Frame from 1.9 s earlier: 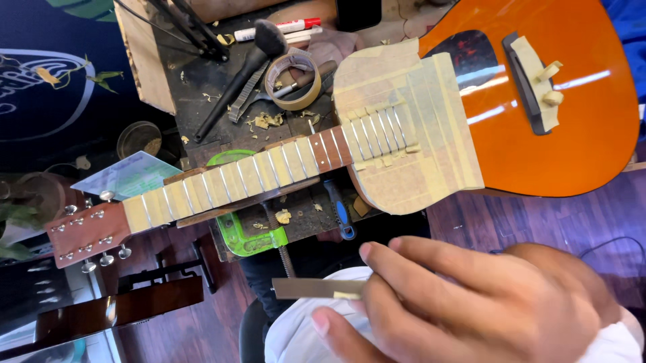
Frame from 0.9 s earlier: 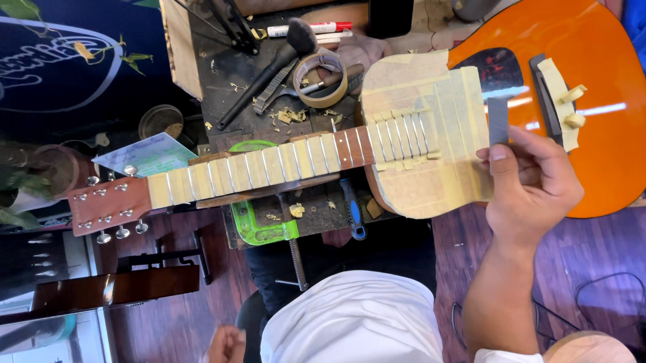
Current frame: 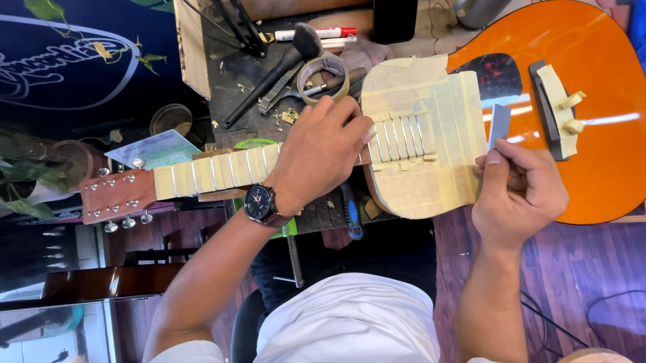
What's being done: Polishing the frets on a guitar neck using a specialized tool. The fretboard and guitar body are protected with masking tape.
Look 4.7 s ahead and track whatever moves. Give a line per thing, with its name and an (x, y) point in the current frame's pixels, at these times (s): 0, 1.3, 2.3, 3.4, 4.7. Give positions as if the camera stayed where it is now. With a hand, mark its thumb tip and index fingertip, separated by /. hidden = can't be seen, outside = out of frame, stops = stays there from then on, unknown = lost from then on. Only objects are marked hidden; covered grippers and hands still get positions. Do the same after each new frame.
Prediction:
flat metal blade: (498, 131) (495, 134) (496, 138) (496, 129) (472, 134)
left hand: (370, 135)/(361, 131) (387, 203)/(391, 163) (391, 290)/(381, 294) (351, 216)/(350, 219) (351, 225)/(349, 215)
right hand: (502, 149)/(499, 145) (499, 152)/(498, 148) (498, 155)/(497, 151) (501, 144)/(500, 135) (468, 145)/(479, 125)

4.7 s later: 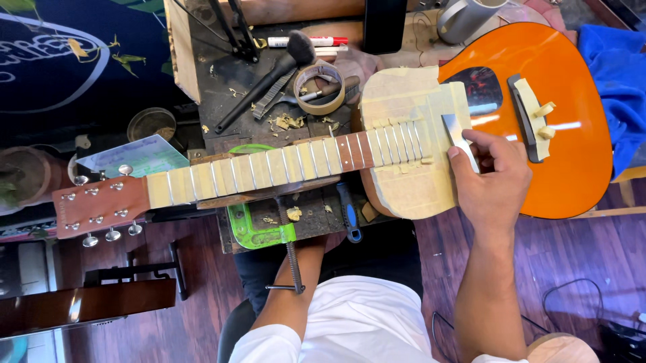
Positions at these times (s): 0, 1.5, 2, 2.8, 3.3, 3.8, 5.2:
flat metal blade: (459, 141) (446, 149) (445, 150) (442, 148) (442, 148) (453, 140) (448, 143)
left hand: (337, 231)/(334, 221) (370, 292)/(366, 294) (328, 126)/(303, 134) (326, 138)/(325, 143) (315, 135)/(319, 137) (326, 138)/(322, 142) (330, 131)/(317, 139)

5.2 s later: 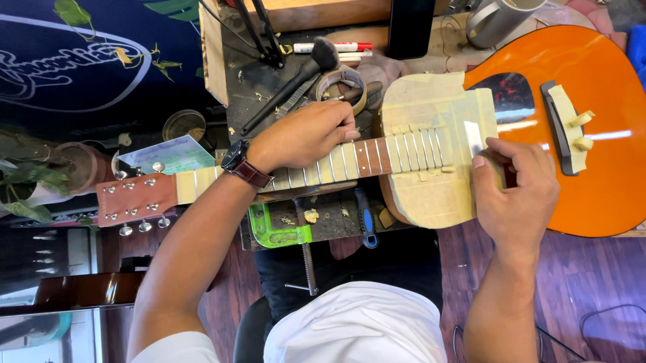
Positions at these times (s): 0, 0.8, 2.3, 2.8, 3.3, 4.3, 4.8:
small masking tape strip: (350, 161) (348, 164) (351, 215) (369, 183) (360, 159) (364, 163) (374, 165)
left hand: (354, 132)/(340, 141) (361, 143)/(337, 144) (359, 199)/(354, 193) (362, 206)/(366, 174) (362, 138)/(351, 143) (367, 142)/(358, 148) (371, 142)/(361, 145)
right hand: (484, 162)/(489, 144) (482, 161)/(488, 143) (349, 215)/(364, 212) (357, 193)/(364, 187) (366, 185)/(374, 155) (365, 178)/(372, 174) (379, 183)/(381, 187)

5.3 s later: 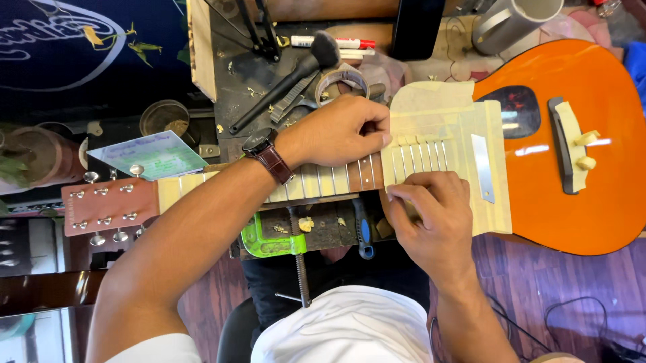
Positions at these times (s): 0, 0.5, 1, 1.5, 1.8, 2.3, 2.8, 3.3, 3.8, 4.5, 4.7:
left hand: (384, 141)/(373, 146) (382, 139)/(372, 146) (382, 139)/(372, 146) (380, 138)/(369, 144) (381, 139)/(370, 146) (383, 140)/(368, 145) (381, 138)/(370, 147) (377, 147)/(373, 149) (380, 159)/(368, 160) (394, 190)/(368, 167) (394, 194)/(370, 168)
right hand: (399, 190)/(393, 195) (402, 190)/(393, 195) (402, 191)/(393, 195) (399, 191)/(392, 196) (400, 193)/(392, 197) (399, 192)/(392, 196) (398, 189)/(393, 194) (395, 199)/(394, 195) (426, 198)/(423, 198) stops

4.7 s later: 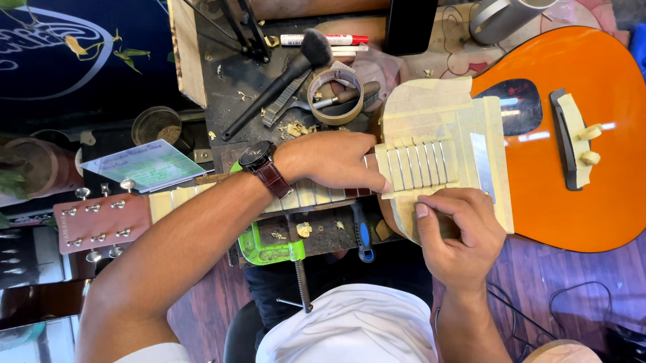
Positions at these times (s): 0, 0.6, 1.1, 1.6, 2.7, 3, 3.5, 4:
left hand: (393, 198)/(368, 170) (377, 165)/(359, 182) (376, 157)/(355, 180) (372, 155)/(367, 169) (388, 146)/(365, 151) (385, 143)/(369, 150) (380, 139)/(364, 149) (382, 138)/(362, 148)
right hand: (422, 199)/(422, 201) (421, 198)/(419, 199) (419, 199)/(417, 202) (416, 200)/(416, 202) (480, 203)/(465, 179) (490, 171)/(430, 135) (456, 118)/(415, 87) (459, 125)/(420, 91)

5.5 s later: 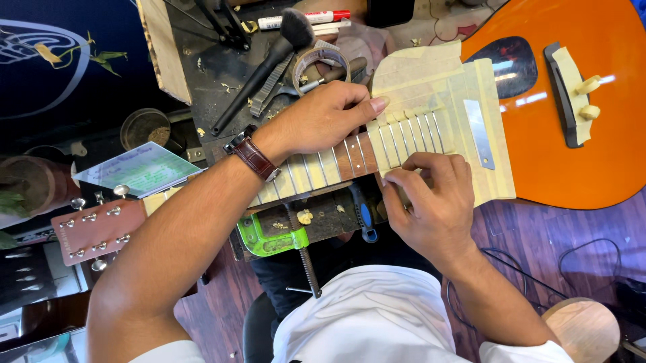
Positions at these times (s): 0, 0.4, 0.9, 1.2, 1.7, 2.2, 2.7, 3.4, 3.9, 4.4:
flat metal blade: (479, 134) (479, 134) (480, 137) (466, 141) (400, 152) (393, 145) (393, 145) (411, 186) (427, 187) (399, 148)
left hand: (382, 102)/(363, 127) (383, 103)/(357, 126) (384, 103)/(352, 126) (377, 116)/(353, 129) (368, 120)/(363, 126) (370, 120)/(363, 128) (370, 119)/(362, 127) (370, 119)/(360, 128) (362, 120)/(354, 131) (370, 119)/(359, 127)
right hand: (393, 172)/(390, 176) (461, 162)/(467, 154) (478, 139)/(491, 135) (469, 142)/(482, 142) (405, 156)/(397, 135) (402, 154)/(394, 133) (402, 151)/(385, 137) (411, 190)/(394, 175) (419, 195)/(411, 176) (402, 155)/(394, 137)

